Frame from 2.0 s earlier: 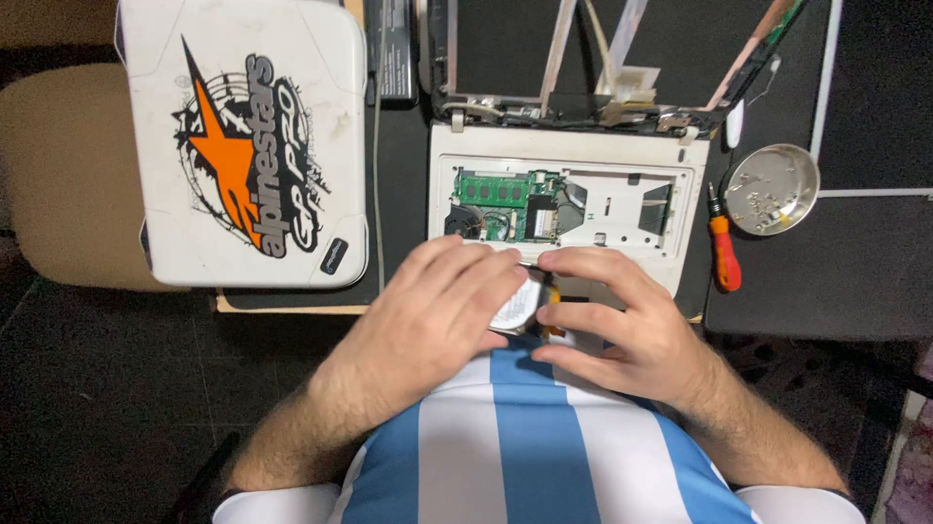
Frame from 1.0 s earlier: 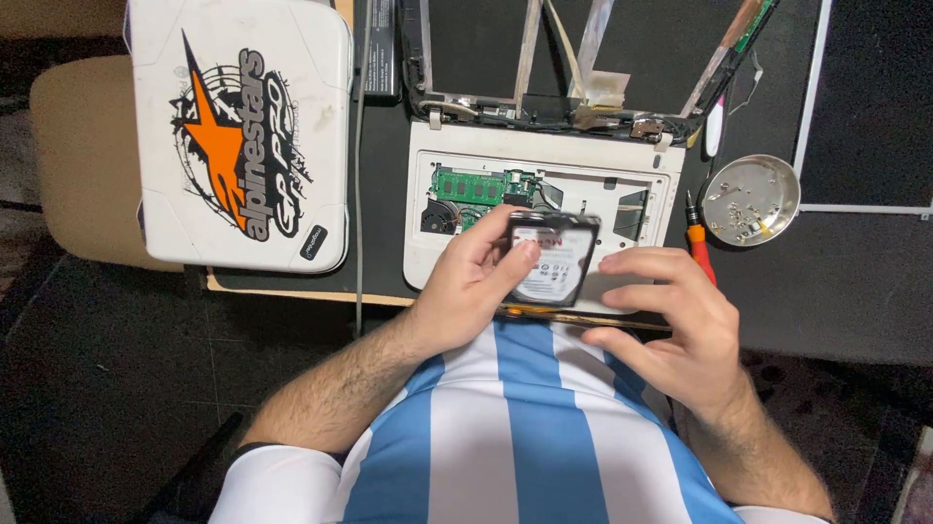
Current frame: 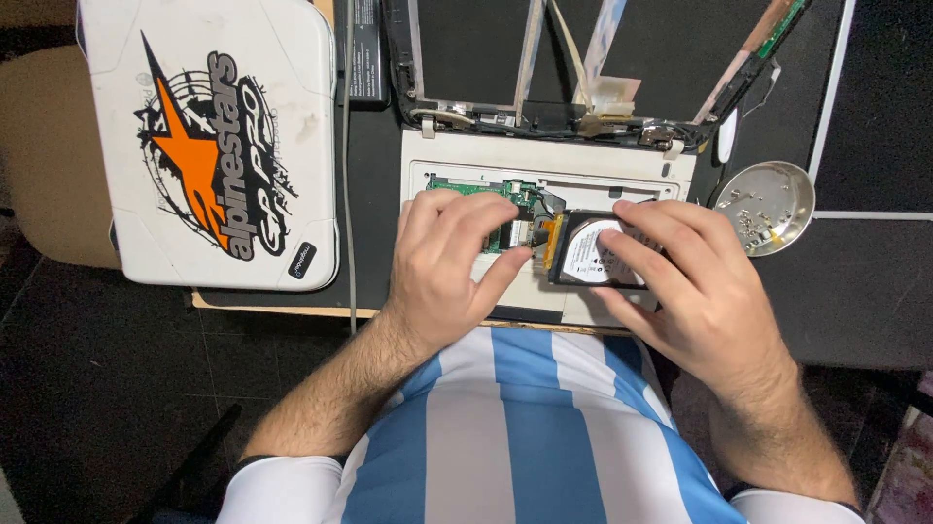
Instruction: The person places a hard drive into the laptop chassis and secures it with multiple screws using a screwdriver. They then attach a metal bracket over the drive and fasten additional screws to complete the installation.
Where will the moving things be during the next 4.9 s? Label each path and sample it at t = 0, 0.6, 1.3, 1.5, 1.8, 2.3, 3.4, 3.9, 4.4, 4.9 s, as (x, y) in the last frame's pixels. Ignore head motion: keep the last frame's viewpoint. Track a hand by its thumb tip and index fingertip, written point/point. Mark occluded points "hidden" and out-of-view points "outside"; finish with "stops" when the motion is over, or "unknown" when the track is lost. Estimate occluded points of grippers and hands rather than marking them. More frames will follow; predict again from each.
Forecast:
laptop hard drive with white label: (605, 252) (594, 225) stops
red and orange screwdriver: (706, 259) (706, 259) (706, 259) (706, 259) (706, 259) (706, 259) (890, 249) (863, 252) (853, 249) (868, 257)
left hand: (527, 247)/(511, 212) (534, 245)/(508, 195) (556, 279)/(554, 243) (556, 278)/(553, 240) (557, 275)/(549, 238) (557, 269)/(548, 245) (566, 267)/(558, 237) (563, 266)/(559, 233) (556, 266)/(550, 236) (553, 267)/(546, 237)
right hand: (593, 286)/(610, 235) (589, 255)/(590, 213) (599, 245)/(580, 220) (596, 243)/(581, 218) (568, 257)/(567, 221) (646, 286)/(659, 291) (864, 238)/(911, 242) (831, 239)/(879, 243) (819, 235)/(868, 239) (838, 241)/(882, 248)

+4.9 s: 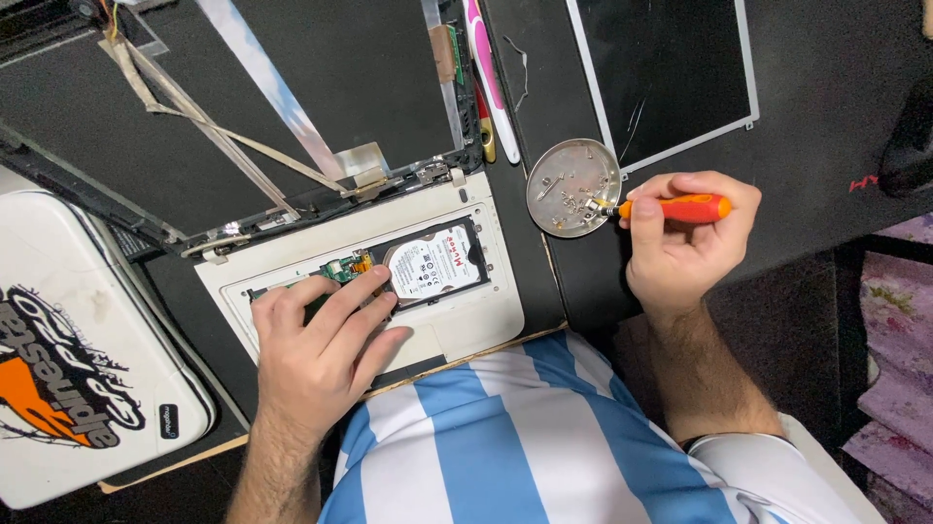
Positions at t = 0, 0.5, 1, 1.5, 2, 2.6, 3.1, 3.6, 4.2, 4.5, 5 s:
red and orange screwdriver: (668, 210) (651, 211) (652, 208) (684, 183) (655, 200) (421, 281) (424, 278) (423, 279) (419, 284) (399, 248) (375, 252)
small silver screw: hidden hidden hidden hidden hidden (370, 309) (371, 307) (372, 307) (366, 308) (343, 277) (329, 269)
left hand: (405, 323)/(387, 297) (405, 322)/(387, 297) (403, 319)/(387, 295) (403, 317)/(387, 294) (397, 319)/(384, 300) (381, 305)/(365, 299) (374, 298)/(361, 299) (380, 300)/(361, 301) (384, 302)/(359, 302) (393, 344)/(364, 322) (430, 346)/(389, 302)
right hand: (647, 195)/(687, 186) (627, 197)/(671, 190) (626, 195)/(670, 187) (673, 166)/(707, 164) (647, 194)/(680, 172) (427, 288)/(447, 249) (426, 284)/(447, 250) (425, 283)/(449, 251) (415, 297)/(444, 256) (399, 254)/(410, 194) (379, 245)/(380, 221)

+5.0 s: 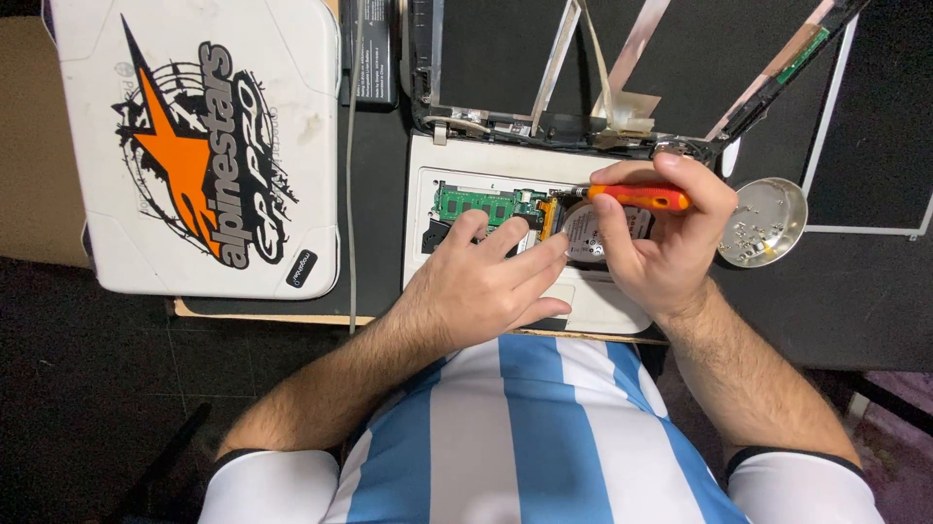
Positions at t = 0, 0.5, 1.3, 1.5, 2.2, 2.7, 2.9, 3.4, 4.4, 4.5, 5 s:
red and orange screwdriver: (627, 195) (613, 196) (577, 192) (567, 197) (566, 196) hidden hidden hidden (616, 208) stops
left hand: (572, 307)/(557, 252) (570, 302)/(551, 259) (567, 299)/(547, 260) (565, 295)/(550, 259) (560, 284)/(552, 259) (557, 283)/(548, 257) (558, 284)/(546, 259) (554, 274)/(541, 250) (567, 277)/(539, 249) stops
right hand: (604, 194)/(659, 169) (585, 191)/(636, 165) (561, 190)/(622, 202) (621, 202)/(603, 194) (608, 196)/(596, 194) (605, 207)/(594, 217) (602, 204)/(587, 199) (589, 201)/(581, 200) (582, 201)/(597, 195) stops

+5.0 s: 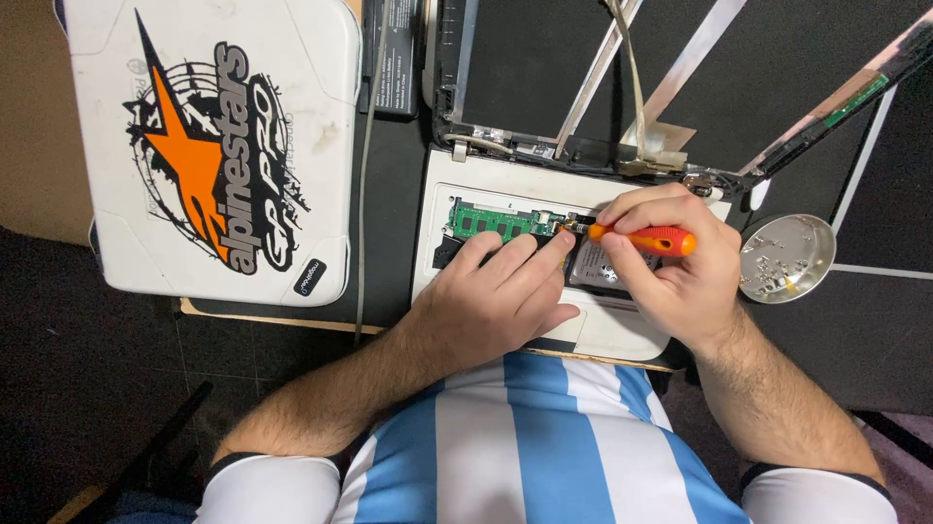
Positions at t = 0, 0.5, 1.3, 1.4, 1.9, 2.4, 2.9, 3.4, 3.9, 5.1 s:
red and orange screwdriver: (634, 237) (648, 238) (641, 246) (635, 247) (637, 241) (642, 240) (638, 245) (649, 247) (648, 250) (639, 251)
right hand: (601, 226)/(619, 228) (620, 225)/(641, 230) (602, 234)/(620, 238) (598, 234)/(614, 237) (595, 229)/(624, 231) (596, 224)/(631, 231) (591, 227)/(625, 233) (601, 225)/(636, 235) (605, 228)/(639, 241) (594, 229)/(628, 239)

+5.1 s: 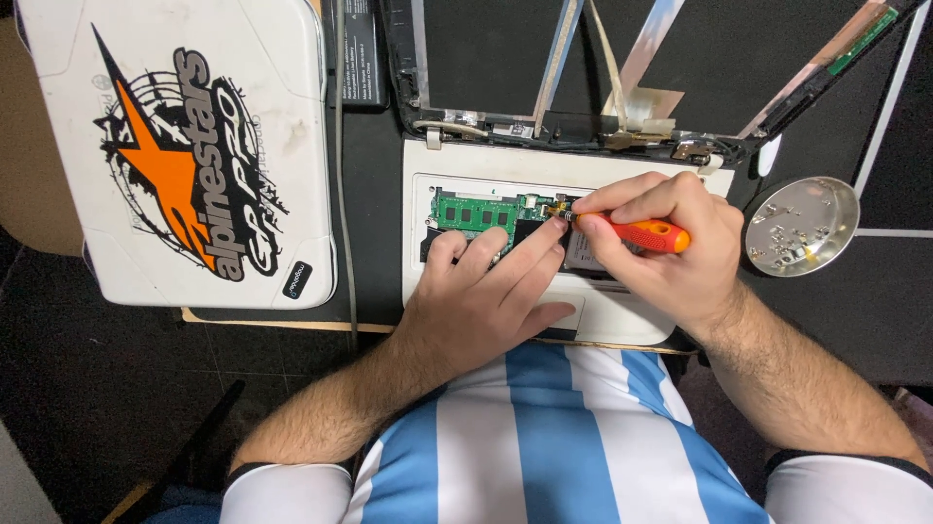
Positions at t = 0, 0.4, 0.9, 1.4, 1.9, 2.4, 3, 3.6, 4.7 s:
red and orange screwdriver: (631, 231) (663, 226) (730, 327) (717, 337) (760, 352) outside (923, 255) (911, 257) (788, 266)
left hand: (576, 305)/(556, 248) (558, 310)/(523, 295) (530, 280)/(535, 281) (567, 299)/(547, 266) (627, 272)/(658, 244) (644, 266)/(686, 263) (669, 270)/(684, 253) (665, 268)/(678, 249) (682, 274)/(675, 251)
right hand: (582, 211)/(618, 219) (625, 209)/(682, 206) (711, 302)/(769, 292) (696, 317)/(741, 302) (715, 339)/(790, 313) (915, 280)/outside (878, 246)/outside (867, 244)/outside (762, 271)/(853, 244)

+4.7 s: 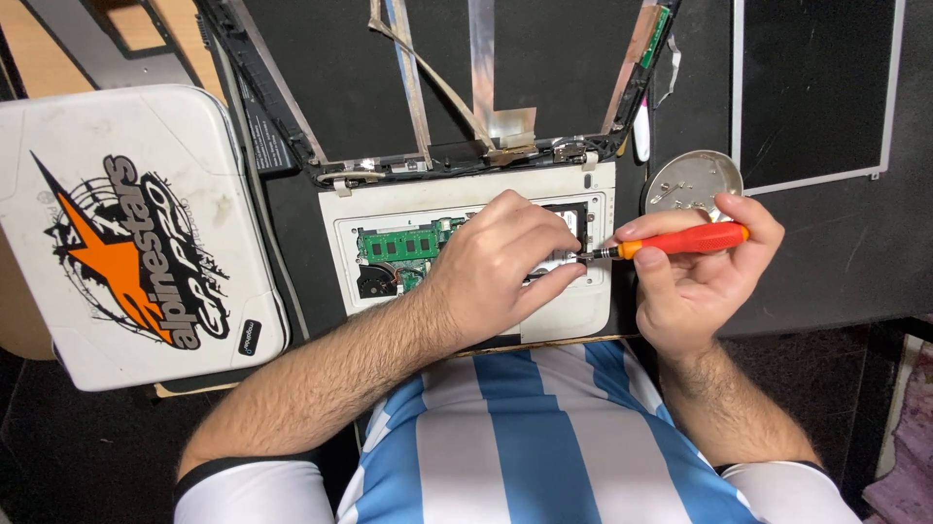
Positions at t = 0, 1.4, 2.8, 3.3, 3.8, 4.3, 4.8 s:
red and orange screwdriver: (671, 242) (693, 246) (654, 227) (651, 226) (634, 223) (626, 230) (619, 225)
small silver screw: (577, 256) (590, 245) (590, 221) (590, 220) hidden hidden hidden
left hand: (586, 267)/(574, 247) (586, 269)/(566, 241) (587, 287)/(582, 229) stops
right hand: (651, 250)/(718, 211) (661, 252)/(760, 212) (628, 226)/(688, 214) (625, 224)/(687, 212) (612, 226)/(663, 227) (605, 224)/(643, 229) (629, 232)/(608, 215)

